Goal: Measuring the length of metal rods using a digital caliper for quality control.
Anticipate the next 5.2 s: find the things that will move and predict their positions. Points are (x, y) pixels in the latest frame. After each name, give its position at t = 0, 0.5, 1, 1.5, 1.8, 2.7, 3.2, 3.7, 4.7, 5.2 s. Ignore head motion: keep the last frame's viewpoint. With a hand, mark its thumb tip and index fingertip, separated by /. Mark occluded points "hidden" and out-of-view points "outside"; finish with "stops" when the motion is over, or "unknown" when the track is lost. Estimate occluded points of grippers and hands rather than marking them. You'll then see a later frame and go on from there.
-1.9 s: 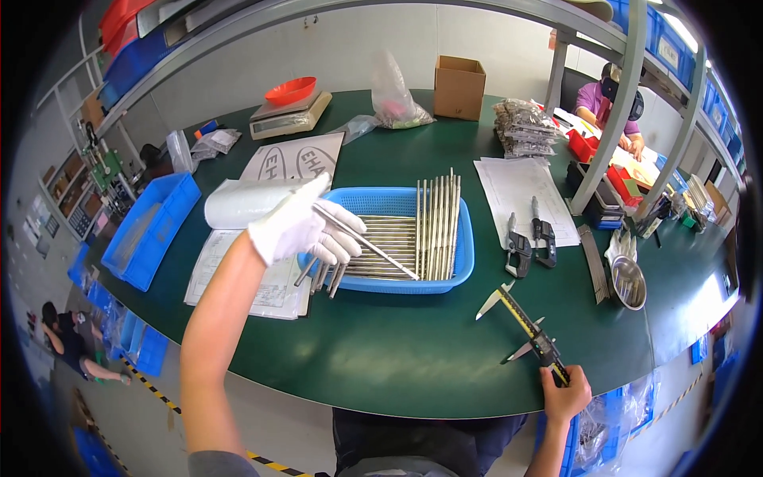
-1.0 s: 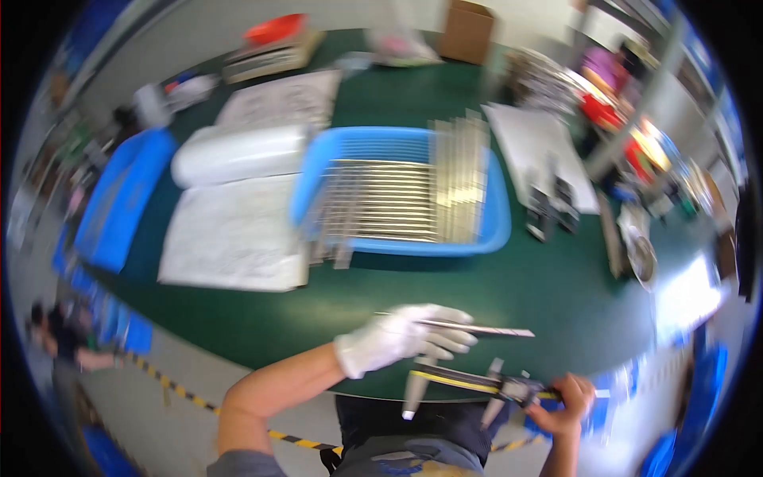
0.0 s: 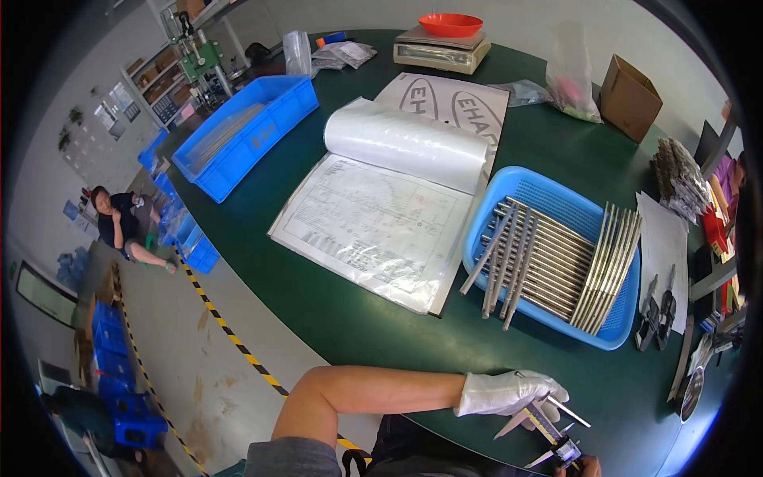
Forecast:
digital caliper: (557, 440) (554, 446) (536, 463) (531, 453) stops
steel rod: (552, 401) (551, 404) (544, 401) (544, 404) (539, 406) stops
left hand: (558, 390)/(568, 400) (560, 380)/(560, 409) (538, 358)/(548, 400) (540, 362)/(546, 402) (535, 363)/(538, 403) (539, 364)/(544, 402) (539, 365)/(542, 404) (533, 379)/(540, 405) stops
right hand: (562, 462)/(575, 457) (557, 470)/(576, 467) outside (544, 476)/outside (541, 476)/outside (541, 476)/outside stops

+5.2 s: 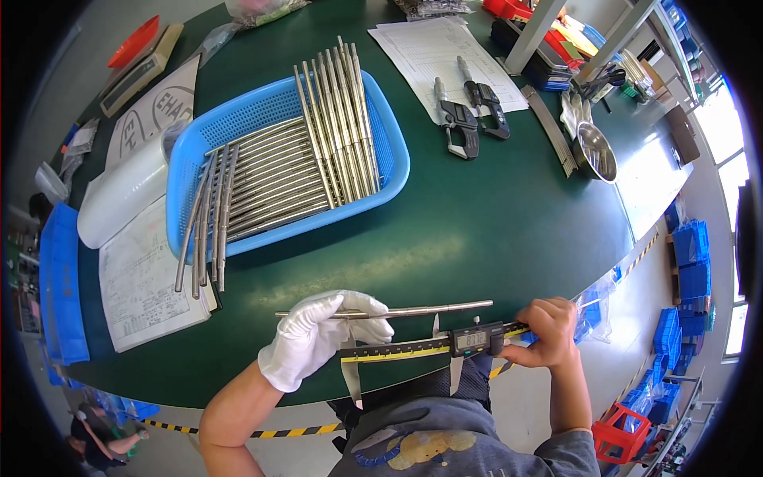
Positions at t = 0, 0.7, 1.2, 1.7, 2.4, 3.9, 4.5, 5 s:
digital caliper: (446, 343) (453, 342) (456, 340) (449, 342) (442, 337) (449, 304) (442, 307) (453, 299)
steel rod: (384, 314) (385, 314) (383, 315) (383, 315) (385, 310) (206, 202) hidden hidden
steel rod: hidden hidden hidden hidden hidden hidden (271, 138) (223, 181)
left hand: (333, 293)/(380, 310) (342, 295)/(384, 311) (343, 297)/(385, 310) (339, 299)/(382, 313) (339, 294)/(382, 308) (215, 133)/(225, 137) (268, 93)/(270, 116) (180, 126)/(240, 182)
right hand: (492, 351)/(525, 325) (497, 347)/(524, 322) (505, 342)/(524, 320) (503, 341)/(519, 319) (494, 343)/(514, 319) (492, 313)/(520, 306) (485, 314)/(510, 308) (495, 311)/(520, 304)

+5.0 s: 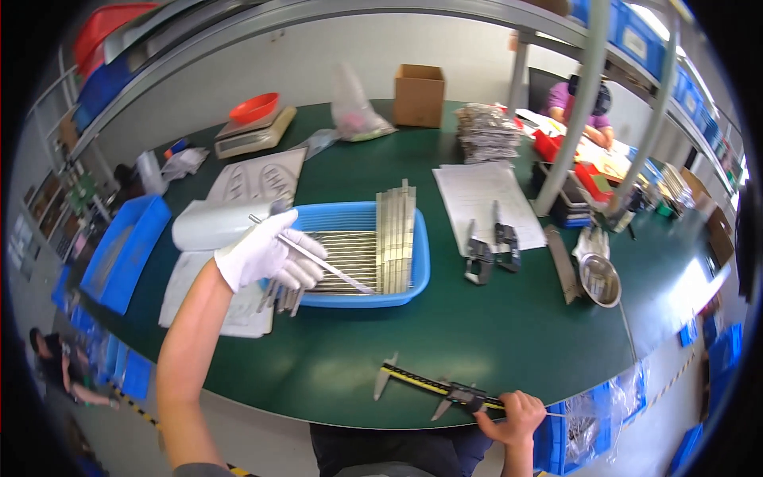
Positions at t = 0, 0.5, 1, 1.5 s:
digital caliper: (448, 391) (460, 425) (438, 420) (441, 421)
steel rod: (311, 255) (380, 359) (385, 375) (385, 375)
left hand: (296, 212)/(321, 260) (347, 326)/(387, 355) (356, 346)/(392, 372) (352, 344)/(388, 371)
right hand: (481, 408)/(504, 405) (489, 435)/(521, 424) (474, 431)/(503, 421) (478, 431)/(507, 419)

